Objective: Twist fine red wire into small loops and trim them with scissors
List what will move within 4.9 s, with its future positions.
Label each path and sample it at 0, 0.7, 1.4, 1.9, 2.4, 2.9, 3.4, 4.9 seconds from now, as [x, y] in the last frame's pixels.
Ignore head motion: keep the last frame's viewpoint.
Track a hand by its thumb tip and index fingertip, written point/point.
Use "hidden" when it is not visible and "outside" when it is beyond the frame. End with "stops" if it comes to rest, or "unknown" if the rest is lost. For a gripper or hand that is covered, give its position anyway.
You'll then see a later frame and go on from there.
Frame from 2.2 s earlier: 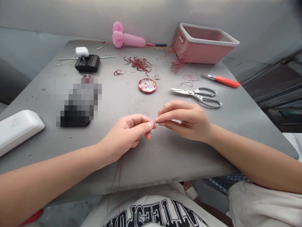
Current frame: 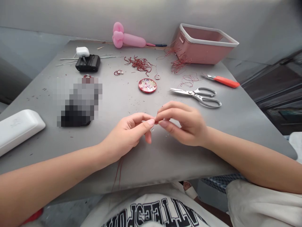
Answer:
thin red wire with small beads: [155, 122] [149, 120] [155, 124] [155, 123] [154, 122] [152, 124] [153, 123] [147, 127]
left hand: [155, 121]/[157, 127] [147, 121]/[152, 124] [155, 122]/[152, 130] [154, 121]/[152, 129] [156, 120]/[152, 128] [151, 122]/[151, 127] [154, 120]/[152, 128] [153, 115]/[150, 120]

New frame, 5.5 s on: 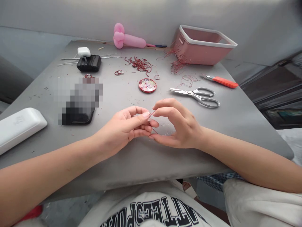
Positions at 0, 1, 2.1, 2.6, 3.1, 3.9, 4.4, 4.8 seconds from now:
thin red wire with small beads: [151, 118] [150, 127] [150, 136] [148, 143] [152, 138] [154, 119] [154, 126] [154, 129]
left hand: [153, 112]/[151, 117] [151, 123]/[165, 104] [159, 131]/[181, 125] [157, 132]/[181, 126] [160, 129]/[184, 127] [154, 126]/[162, 115] [155, 130]/[157, 127] [149, 129]/[154, 131]

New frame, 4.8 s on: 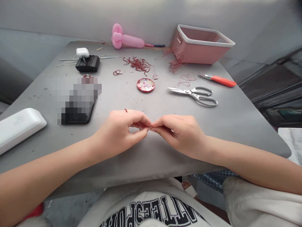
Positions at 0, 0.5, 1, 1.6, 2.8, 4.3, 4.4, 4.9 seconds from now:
thin red wire with small beads: [151, 127] [150, 126] [151, 121] [153, 120] [153, 114] [152, 130] [151, 130] [152, 134]
left hand: [146, 128]/[151, 129] [142, 125]/[151, 128] [152, 125]/[149, 123] [150, 118]/[146, 120] [150, 115]/[149, 117] [152, 131]/[147, 132] [152, 133]/[148, 133] [153, 135]/[149, 136]
right hand: [152, 127]/[153, 130] [154, 124]/[156, 129] [156, 121]/[157, 125] [157, 120]/[152, 120] [159, 116]/[162, 117] [163, 135]/[163, 139] [164, 134]/[164, 138] [164, 139]/[164, 145]

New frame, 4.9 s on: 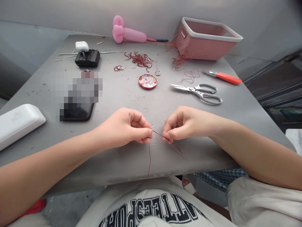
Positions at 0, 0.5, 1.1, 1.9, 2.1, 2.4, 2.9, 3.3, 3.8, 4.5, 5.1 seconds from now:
thin red wire with small beads: [155, 132] [154, 132] [153, 126] [154, 127] [154, 126] [154, 126] [150, 117] [153, 123] [153, 123] [153, 116] [153, 115]
left hand: [156, 134]/[152, 134] [155, 137]/[153, 135] [158, 132]/[152, 130] [157, 133]/[156, 128] [155, 134]/[155, 129] [157, 134]/[153, 132] [155, 123]/[150, 125] [152, 126]/[151, 127] [157, 131]/[153, 128] [155, 118]/[150, 120] [153, 113]/[148, 116]
right hand: [168, 137]/[167, 143] [170, 138]/[169, 142] [162, 116]/[156, 121] [156, 128]/[157, 136] [155, 128]/[156, 135] [159, 129]/[154, 130] [157, 115]/[161, 113] [153, 126]/[156, 134] [160, 127]/[158, 130] [164, 115]/[159, 119] [159, 120]/[160, 123]

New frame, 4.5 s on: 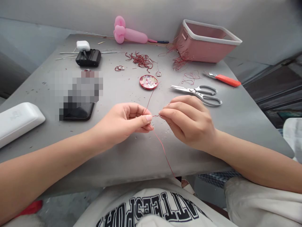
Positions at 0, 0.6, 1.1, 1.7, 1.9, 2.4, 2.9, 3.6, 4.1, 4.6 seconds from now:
thin red wire with small beads: [154, 117] [154, 116] [152, 122] [157, 121] [161, 123] [162, 124] [163, 127] [162, 125] [160, 124] [162, 128]
left hand: [157, 119]/[152, 121] [155, 114]/[150, 116] [160, 127]/[155, 123] [163, 127]/[154, 113] [161, 115]/[162, 119] [162, 123]/[158, 122] [164, 134]/[159, 125] [168, 133]/[159, 124] [166, 128]/[158, 123] [170, 134]/[161, 128]
right hand: [165, 116]/[161, 119] [161, 120]/[161, 123] [159, 120]/[155, 114] [158, 118]/[159, 118] [161, 118]/[161, 118] [163, 120]/[164, 119] [168, 128]/[164, 136] [162, 131]/[163, 126] [159, 126]/[162, 127] [162, 124]/[162, 127]

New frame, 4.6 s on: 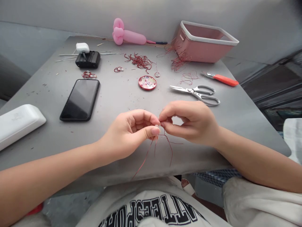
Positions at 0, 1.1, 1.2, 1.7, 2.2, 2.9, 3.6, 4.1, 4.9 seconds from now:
thin red wire with small beads: [160, 127] [162, 127] [163, 125] [163, 123] [160, 127] [159, 129] [159, 121] [161, 121] [162, 125]
left hand: [167, 134]/[158, 128] [165, 137]/[163, 133] [165, 137]/[163, 131] [164, 133]/[167, 128] [160, 130]/[162, 130] [156, 130]/[156, 134] [159, 125]/[156, 123] [163, 126]/[161, 119] [165, 129]/[160, 121]
right hand: [160, 124]/[160, 127] [160, 126]/[159, 125] [163, 123]/[163, 125] [165, 121]/[166, 128] [166, 134]/[164, 142] [165, 138]/[181, 157] [171, 130]/[165, 137] [160, 131]/[161, 126] [165, 122]/[162, 126]

